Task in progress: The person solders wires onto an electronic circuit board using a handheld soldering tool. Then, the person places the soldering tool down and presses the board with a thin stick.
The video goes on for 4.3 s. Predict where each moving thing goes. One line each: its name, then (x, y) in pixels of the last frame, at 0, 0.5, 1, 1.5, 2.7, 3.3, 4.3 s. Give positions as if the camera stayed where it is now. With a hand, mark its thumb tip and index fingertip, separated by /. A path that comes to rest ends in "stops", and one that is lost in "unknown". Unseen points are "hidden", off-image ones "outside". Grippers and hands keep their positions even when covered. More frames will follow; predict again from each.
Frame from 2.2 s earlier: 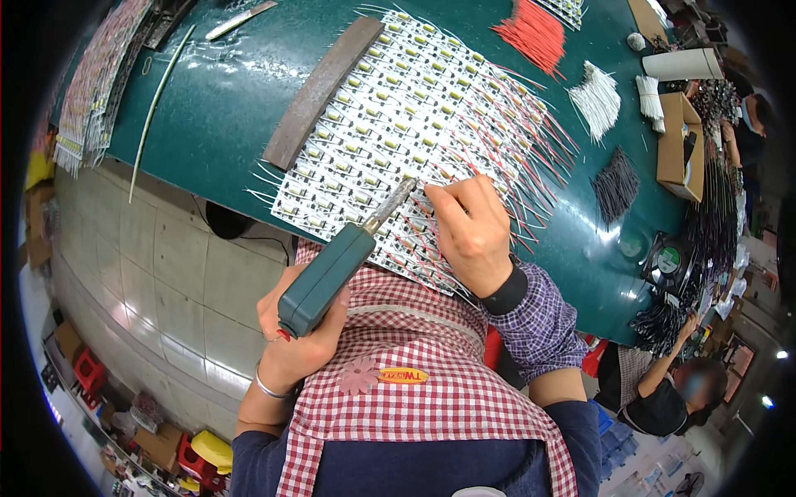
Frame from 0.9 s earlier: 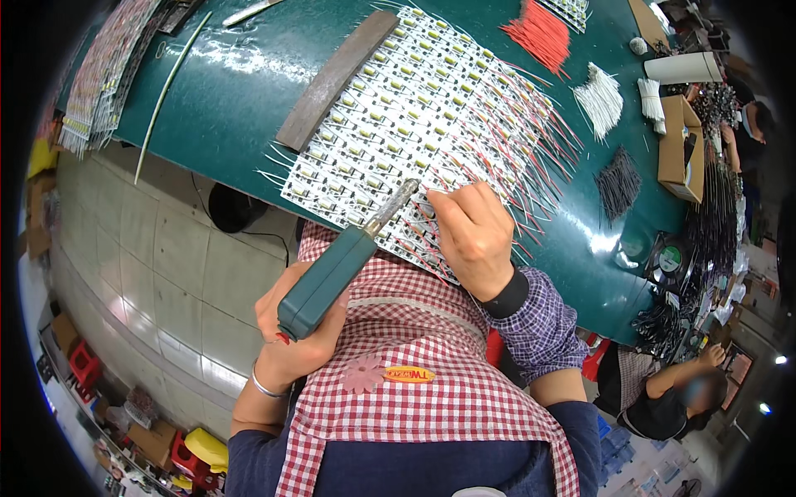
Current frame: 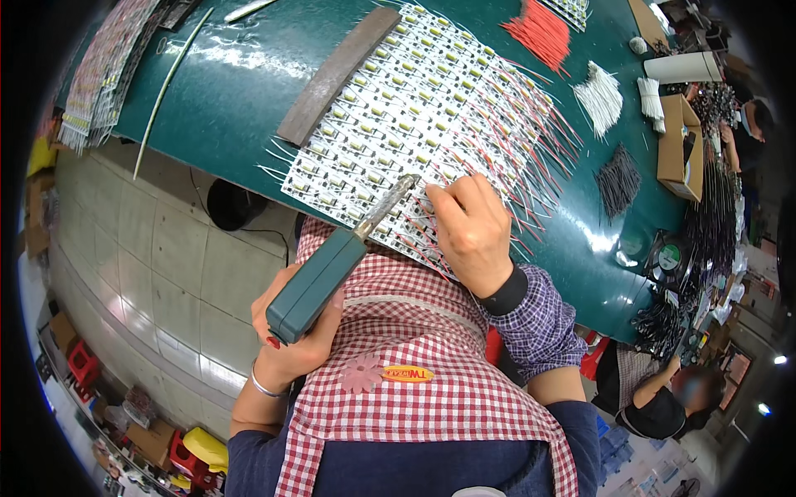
green soldering gun: (322, 277) (337, 266) (325, 273) (321, 275) (327, 277) (317, 288) (309, 285)
right hand: (440, 209)/(434, 190) (440, 208)/(434, 188) (441, 209)/(433, 188) (443, 204)/(438, 190) (431, 210)/(430, 208) stops

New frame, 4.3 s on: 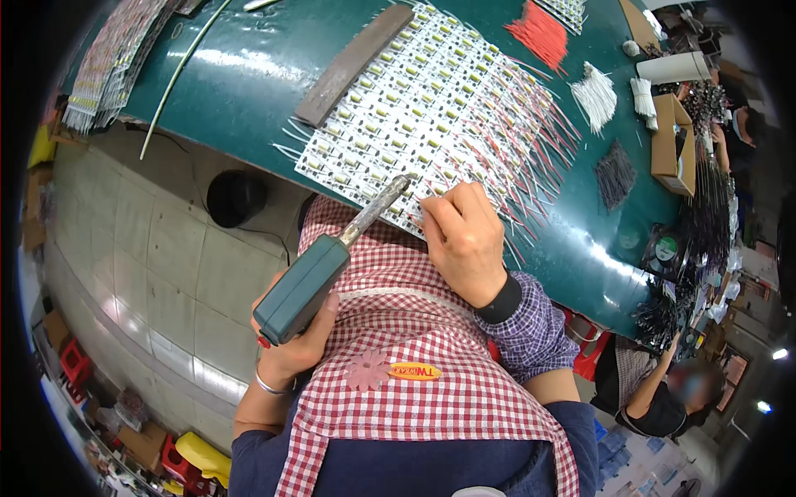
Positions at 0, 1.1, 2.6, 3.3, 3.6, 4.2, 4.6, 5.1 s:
green soldering gun: (308, 283) (313, 257) (306, 254) (304, 288) (315, 296) (321, 296) (315, 297) (297, 275)
thin white wire: hidden hidden hidden (422, 221) (436, 231) (434, 232) (435, 231) hidden
left hand: (330, 302)/(321, 284) (333, 276)/(332, 269) (334, 275)/(324, 263) (327, 311)/(321, 297) (332, 314)/(325, 297) (333, 313)/(326, 301) (332, 317)/(324, 301) (323, 297)/(320, 282)
right hand: (430, 212)/(428, 205) (500, 128)/(502, 126) (477, 149)/(479, 147) (426, 222)/(432, 219) (423, 222)/(432, 220) (425, 223)/(432, 222) (424, 223)/(431, 222) (574, 190)/(581, 185)

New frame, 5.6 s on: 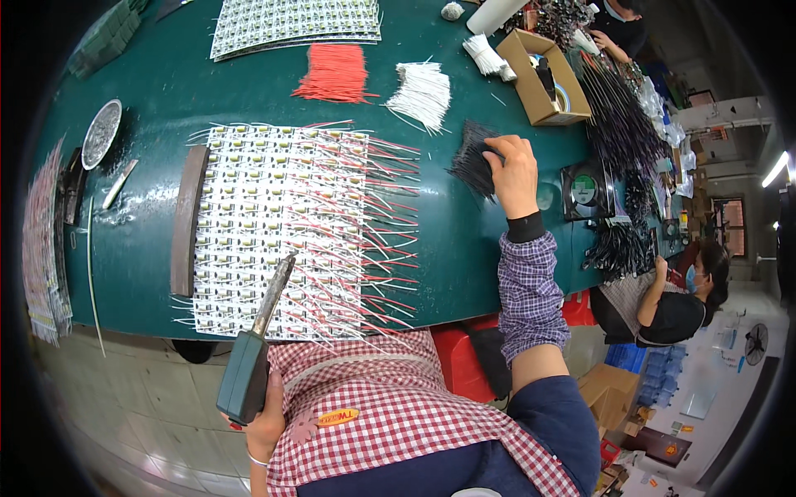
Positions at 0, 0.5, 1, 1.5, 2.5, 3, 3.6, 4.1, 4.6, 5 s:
green soldering gun: (246, 368) (243, 358) (203, 370) (87, 353) (232, 224) (240, 216) (245, 217) (251, 216) (240, 229) (238, 246)
small bunch of black wires: hidden (484, 150) (487, 139) (420, 128) (304, 147) (302, 146) (301, 146) (300, 145) (301, 145) (302, 160)
left hand: (267, 373)/(261, 371) (270, 366)/(265, 359) (229, 372)/(214, 357) (130, 371)/(109, 332) (251, 243)/(241, 231) (255, 234)/(245, 218) (256, 235)/(248, 227) (259, 239)/(250, 230) (254, 248)/(243, 235) (258, 266)/(245, 248)
right hand: (489, 153)/(490, 144) (489, 152)/(491, 147) (495, 143)/(491, 136) (439, 141)/(437, 139) (328, 159)/(311, 142) (326, 161)/(311, 142) (324, 162)/(311, 141) (321, 161)/(308, 141) (321, 161)/(309, 141) (324, 174)/(310, 153)

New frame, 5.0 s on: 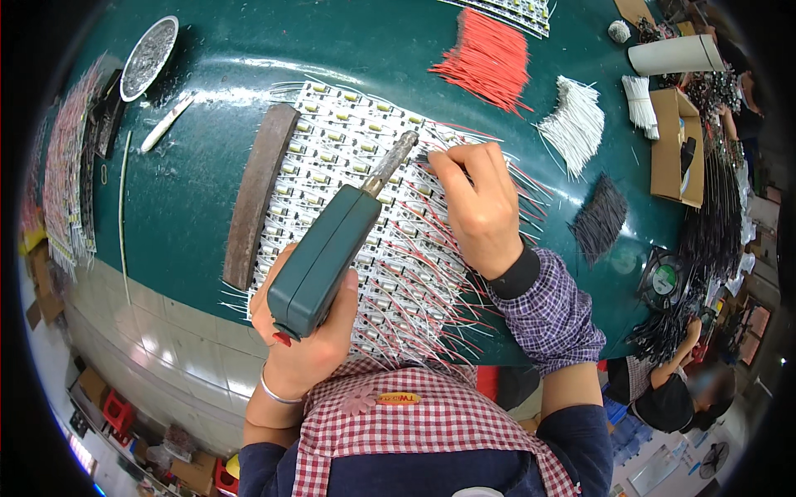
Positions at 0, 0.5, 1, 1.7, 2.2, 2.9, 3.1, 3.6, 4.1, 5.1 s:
green soldering gun: (327, 255) (334, 248) (334, 249) (317, 266) (328, 252) (321, 250) (278, 239) (261, 252) (326, 269) (308, 281)
small bunch of black wires: (424, 159) (422, 159) (421, 162) (420, 166) (423, 160) (423, 159) (423, 159) (424, 164) (415, 173) (415, 173)
left hand: (348, 282)/(337, 263) (350, 275)/(342, 257) (349, 276)/(340, 264) (342, 296)/(330, 283) (347, 281)/(334, 263) (344, 276)/(330, 259) (324, 282)/(297, 236) (309, 311)/(283, 238) (352, 305)/(333, 270) (342, 309)/(329, 291)

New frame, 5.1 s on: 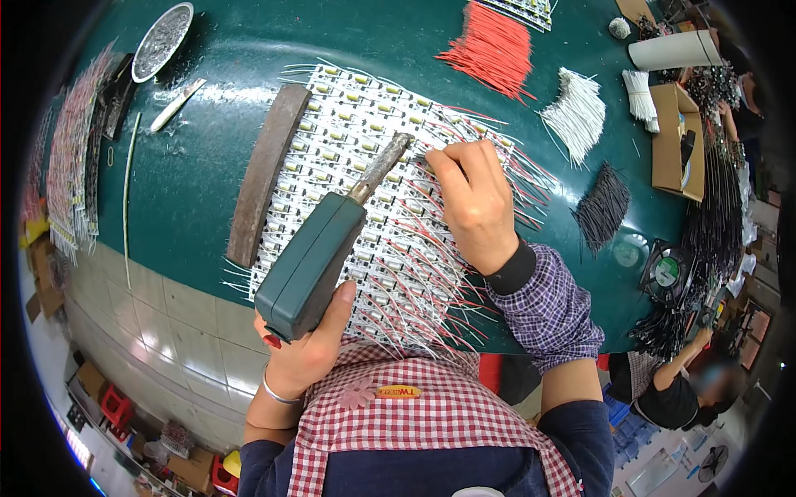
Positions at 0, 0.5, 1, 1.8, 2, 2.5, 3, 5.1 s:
green soldering gun: (313, 260) (321, 268) (335, 266) (305, 282) (311, 282) (318, 277) (324, 279) (325, 296)
small bunch of black wires: (423, 155) (416, 172) (416, 172) (416, 179) (413, 181) (412, 185) (410, 189) (400, 206)
left hand: (346, 289)/(334, 271) (343, 297)/(329, 276) (345, 296)/(336, 279) (337, 303)/(322, 289) (340, 307)/(327, 296) (344, 304)/(330, 289) (341, 308)/(330, 290) (336, 327)/(328, 314)
right hand: (442, 181)/(435, 155) (435, 199)/(427, 173) (437, 199)/(426, 172) (434, 206)/(426, 179) (431, 209)/(423, 184) (432, 207)/(422, 185) (430, 208)/(418, 191) (423, 229)/(409, 207)

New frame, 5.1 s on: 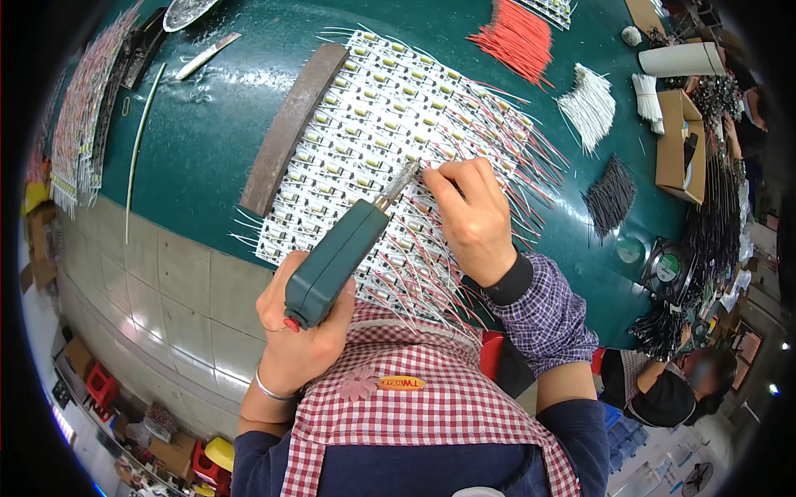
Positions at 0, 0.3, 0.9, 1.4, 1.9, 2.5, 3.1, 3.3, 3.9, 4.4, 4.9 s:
green soldering gun: (338, 257) (307, 274) (319, 277) (330, 270) (315, 275) (309, 286) (322, 284) (325, 284) (307, 297) (316, 300) (321, 298)
small bunch of black wires: (422, 173) (421, 173) (417, 188) (415, 190) (413, 190) (414, 201) (410, 202) (411, 202) (410, 214) (403, 219) (403, 218)
left hand: (346, 291)/(340, 275) (332, 296)/(320, 275) (336, 304)/(326, 285) (338, 301)/(332, 284) (334, 303)/(326, 285) (329, 312)/(319, 293) (332, 311)/(327, 297) (333, 313)/(328, 298) (327, 322)/(315, 303) (328, 327)/(321, 309) (329, 325)/(323, 311)
right hand: (442, 198)/(431, 173) (441, 196)/(431, 173) (437, 215)/(427, 190) (436, 214)/(424, 190) (435, 214)/(424, 188) (435, 225)/(424, 203) (430, 226)/(418, 202) (431, 225)/(420, 204) (430, 233)/(422, 214) (420, 242)/(413, 223) (421, 239)/(413, 220)

